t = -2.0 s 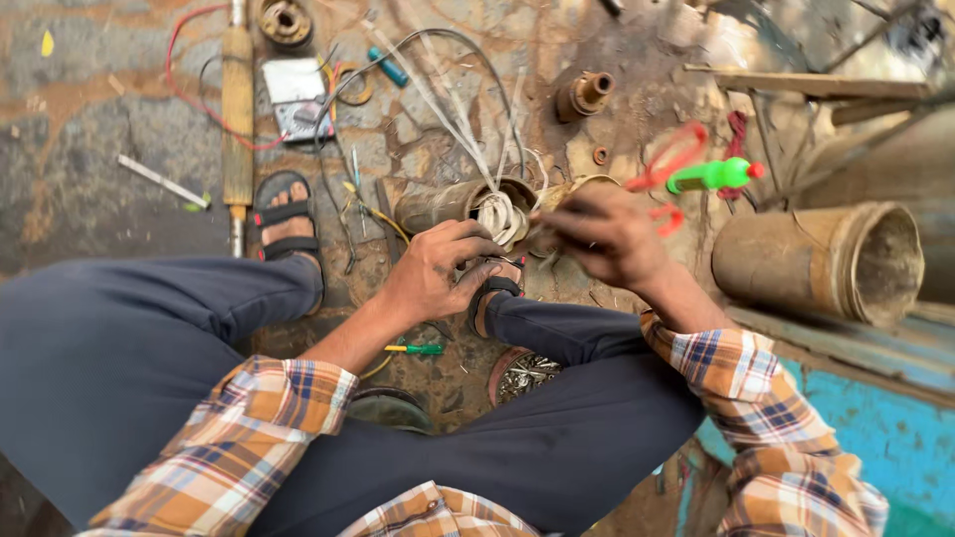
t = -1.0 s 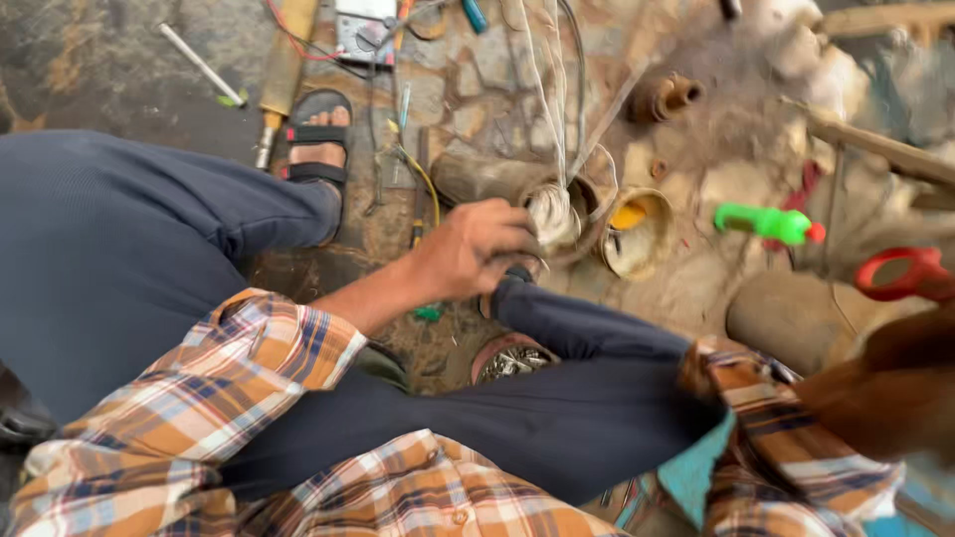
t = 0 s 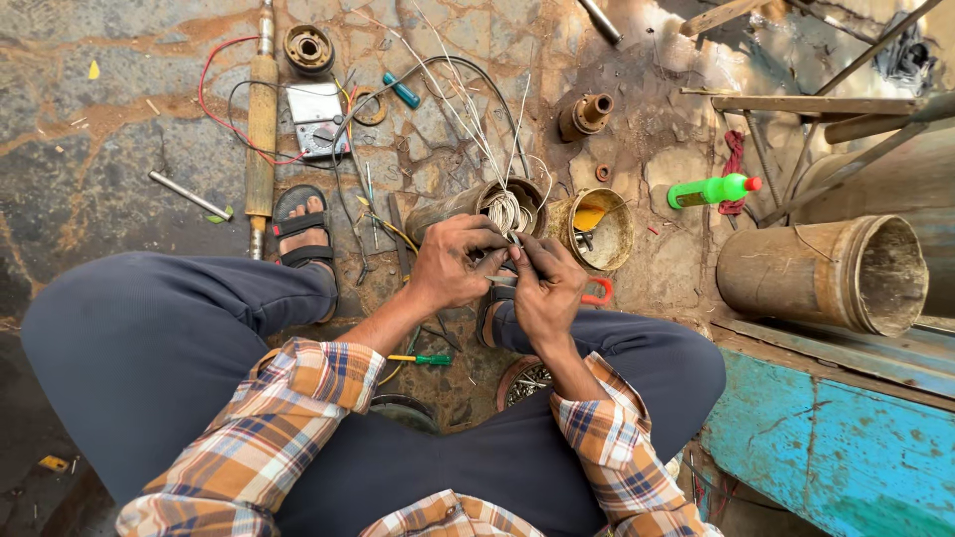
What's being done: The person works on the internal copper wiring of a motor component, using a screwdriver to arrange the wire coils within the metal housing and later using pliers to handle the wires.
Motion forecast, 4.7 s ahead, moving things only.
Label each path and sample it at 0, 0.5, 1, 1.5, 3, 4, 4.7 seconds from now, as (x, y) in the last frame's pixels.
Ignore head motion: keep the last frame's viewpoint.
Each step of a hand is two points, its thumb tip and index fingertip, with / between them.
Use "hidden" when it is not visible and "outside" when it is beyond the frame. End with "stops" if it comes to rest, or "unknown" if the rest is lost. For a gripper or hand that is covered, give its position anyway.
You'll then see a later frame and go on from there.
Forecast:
red-handled scissors: (575, 291) (653, 185) (567, 154) (724, 126) (573, 306) (587, 294) (570, 270)
cylindrical metal motor housing with white wire coils: (480, 213) (476, 208) (477, 189) (486, 185) (497, 213) (486, 202) (497, 198)
left hand: (503, 256)/(503, 243) (506, 249)/(505, 239) (496, 242)/(502, 235) (505, 241)/(510, 231) (517, 256)/(497, 171) (504, 215)/(507, 193) (529, 214)/(525, 196)
right hand: (518, 246)/(520, 229) (604, 217)/(580, 199) (548, 239)/(505, 232) (590, 211)/(586, 211) (588, 229)/(588, 213) (555, 228)/(556, 207) (531, 207)/(538, 187)

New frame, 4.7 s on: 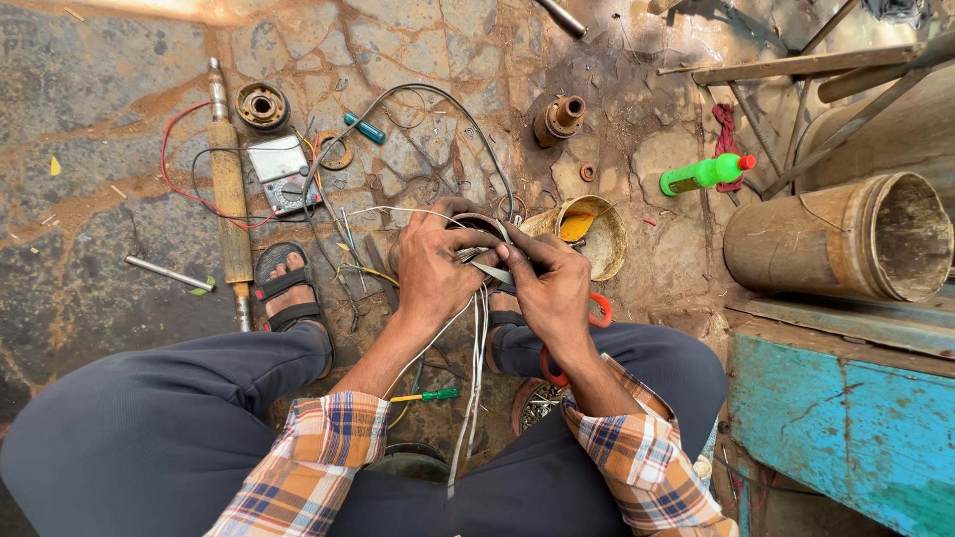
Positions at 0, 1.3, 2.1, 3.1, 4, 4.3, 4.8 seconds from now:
red-handled scissors: (555, 310) (695, 233) (656, 252) (632, 263) (578, 279) (575, 277) (572, 261)
cylindrical metal motor housing with white wire coils: (466, 248) (436, 256) (451, 242) (453, 243) (446, 251) stops
left hand: (503, 257)/(496, 239) (416, 284)/(392, 233) (486, 280)/(436, 205) (441, 251)/(415, 214) (483, 271)/(481, 258) stops
right hand: (505, 249)/(509, 226) (639, 171)/(642, 169) (620, 181)/(627, 159) (570, 205)/(572, 185) (506, 269)/(504, 241) (493, 268)/(489, 239) (490, 265)/(488, 247)

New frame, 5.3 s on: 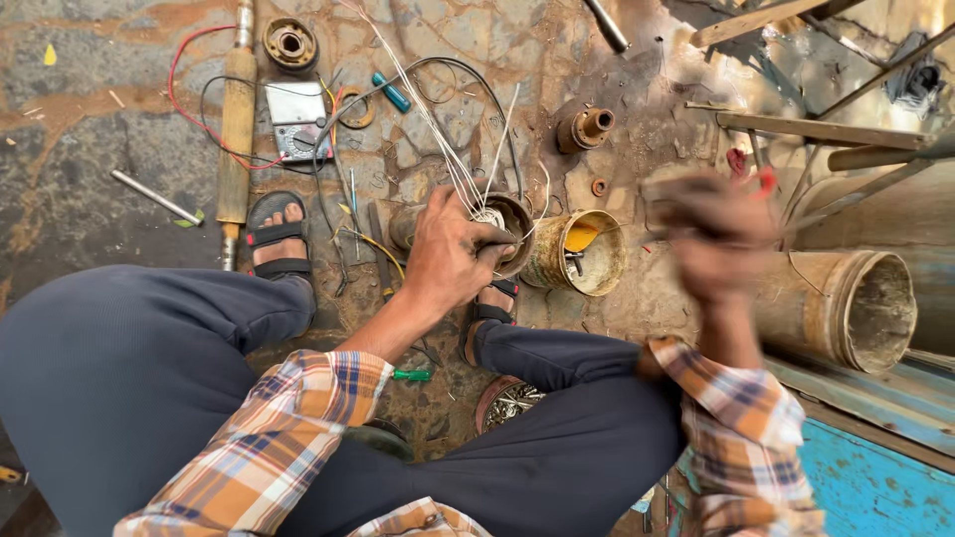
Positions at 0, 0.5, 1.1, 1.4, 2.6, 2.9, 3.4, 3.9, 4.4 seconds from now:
red-handled scissors: (731, 194) (593, 154) (598, 160) (594, 187) (582, 275) (599, 235) (630, 160) (561, 143) (612, 166)
cylindrical metal motor housing with white wire coils: (469, 231) (461, 217) (461, 216) (458, 223) (461, 216) (460, 215) (456, 215) (458, 204) (461, 213)
left hand: (504, 256)/(511, 241) (503, 257)/(510, 236) (499, 253)/(511, 233) (514, 253)/(514, 233) (503, 247)/(508, 231) (505, 243)/(509, 226) (510, 243)/(520, 222) (500, 243)/(508, 231) (513, 255)/(527, 236)
right hand: (629, 224)/(635, 202) (555, 241)/(508, 232) (554, 262)/(512, 242) (630, 239)/(629, 224) (513, 240)/(518, 216) (602, 238)/(606, 224) (571, 226)/(534, 207) (549, 235)/(523, 229) (569, 261)/(533, 246)

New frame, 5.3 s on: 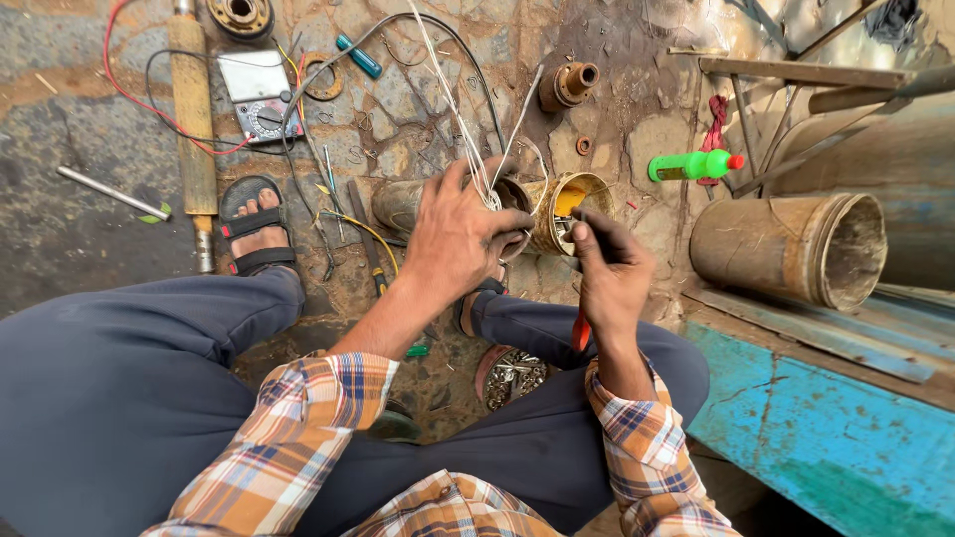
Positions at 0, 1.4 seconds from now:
red-handled scissors: (582, 306) (603, 240)
cylindrical metal motor housing with white wire coils: (455, 212) (490, 204)
right hand: (581, 225)/(583, 207) (532, 222)/(542, 212)

